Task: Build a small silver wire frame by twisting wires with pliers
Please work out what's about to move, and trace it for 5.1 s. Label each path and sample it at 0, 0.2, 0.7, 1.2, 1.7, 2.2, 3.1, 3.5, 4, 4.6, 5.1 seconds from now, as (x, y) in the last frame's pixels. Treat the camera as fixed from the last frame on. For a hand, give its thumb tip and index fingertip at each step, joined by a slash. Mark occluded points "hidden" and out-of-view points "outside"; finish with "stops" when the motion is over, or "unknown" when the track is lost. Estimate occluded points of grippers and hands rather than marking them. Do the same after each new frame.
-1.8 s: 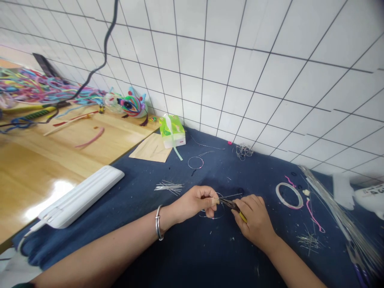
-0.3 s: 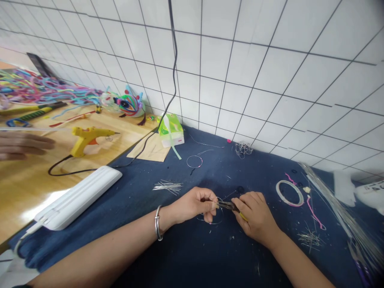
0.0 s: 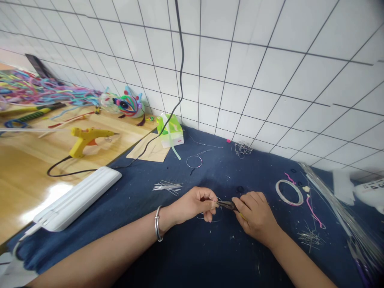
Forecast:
silver wire frame: (213, 209) (212, 209) (212, 208) (214, 206) (214, 206) (213, 207) (214, 206) (215, 205) (215, 210) (213, 199) (214, 199)

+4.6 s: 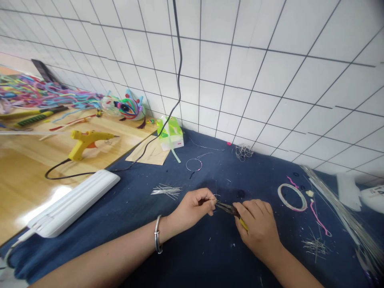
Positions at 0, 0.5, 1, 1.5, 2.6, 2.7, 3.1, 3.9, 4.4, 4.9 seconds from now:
silver wire frame: (213, 204) (214, 204) (214, 204) (214, 205) (214, 202) (214, 202) (213, 207) (212, 216) (211, 216) (214, 208)
left hand: (215, 203)/(215, 206) (214, 204)/(215, 209) (215, 204)/(214, 211) (214, 204)/(214, 210) (214, 203)/(215, 209) (214, 203)/(215, 208) (214, 203)/(215, 206) (215, 214)/(216, 214) (214, 215)/(215, 214) (215, 206)/(215, 207)
right hand: (239, 216)/(235, 206) (237, 215)/(234, 207) (237, 217)/(234, 208) (235, 217)/(234, 208) (233, 219)/(231, 215) (233, 219)/(231, 214) (238, 212)/(237, 205) (234, 218)/(231, 214) (232, 219)/(230, 217) (234, 216)/(232, 214)

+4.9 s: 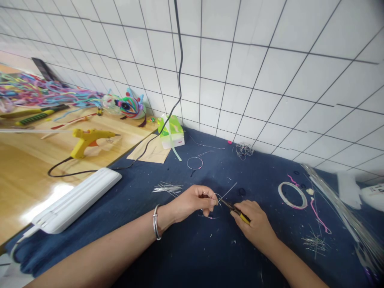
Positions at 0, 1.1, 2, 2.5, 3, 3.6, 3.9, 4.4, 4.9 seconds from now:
left hand: (216, 203)/(216, 204) (219, 207)/(217, 207) (217, 204)/(216, 204) (217, 208)/(215, 209) (214, 211)/(213, 213) (216, 208)/(215, 208) (218, 202)/(220, 200) (219, 208)/(223, 206) (220, 209)/(225, 206)

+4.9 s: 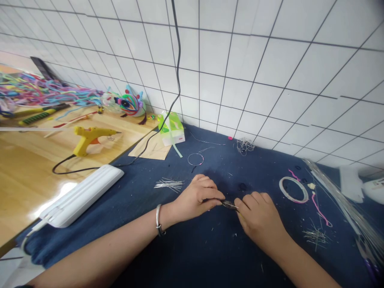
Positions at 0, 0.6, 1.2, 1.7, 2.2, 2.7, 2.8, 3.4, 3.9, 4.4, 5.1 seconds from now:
silver wire frame: (221, 202) (222, 204) (220, 204) (211, 195) (212, 202) (211, 205) (211, 205) (216, 203) (214, 204) (215, 199) (210, 202)
left hand: (220, 202)/(226, 200) (221, 203)/(225, 203) (219, 202)/(221, 205) (215, 186)/(212, 189) (216, 192)/(213, 194) (216, 193)/(214, 196) (217, 194)/(215, 197) (219, 198)/(219, 194) (220, 200)/(219, 200) (218, 194)/(218, 197) (213, 201)/(213, 205)
right hand: (239, 208)/(236, 203) (244, 210)/(238, 208) (242, 211)/(237, 207) (236, 208)/(235, 204) (233, 213)/(231, 211) (231, 215)/(229, 215) (230, 215)/(229, 216) (233, 208)/(232, 206) (233, 208)/(230, 206) (233, 207)/(231, 205) (231, 213)/(229, 209)

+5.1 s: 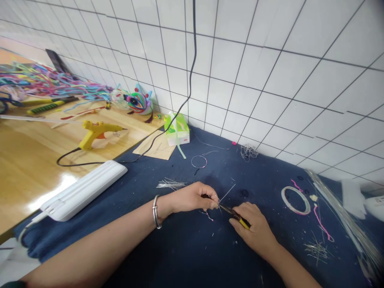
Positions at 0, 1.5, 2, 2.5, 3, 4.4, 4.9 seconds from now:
silver wire frame: (214, 206) (217, 204) (225, 198) (222, 199) (220, 203) stops
left hand: (217, 207)/(217, 210) (216, 204)/(222, 198) (216, 201)/(221, 206) (219, 207)/(218, 202) (223, 208)/(229, 202) (218, 202)/(220, 208) (218, 205)/(220, 211)
right hand: (234, 219)/(232, 215) (238, 213)/(235, 208) (239, 212)/(237, 206) (236, 213)/(234, 208) (234, 214)/(233, 212) (238, 219)/(238, 216) (239, 219)/(240, 218)

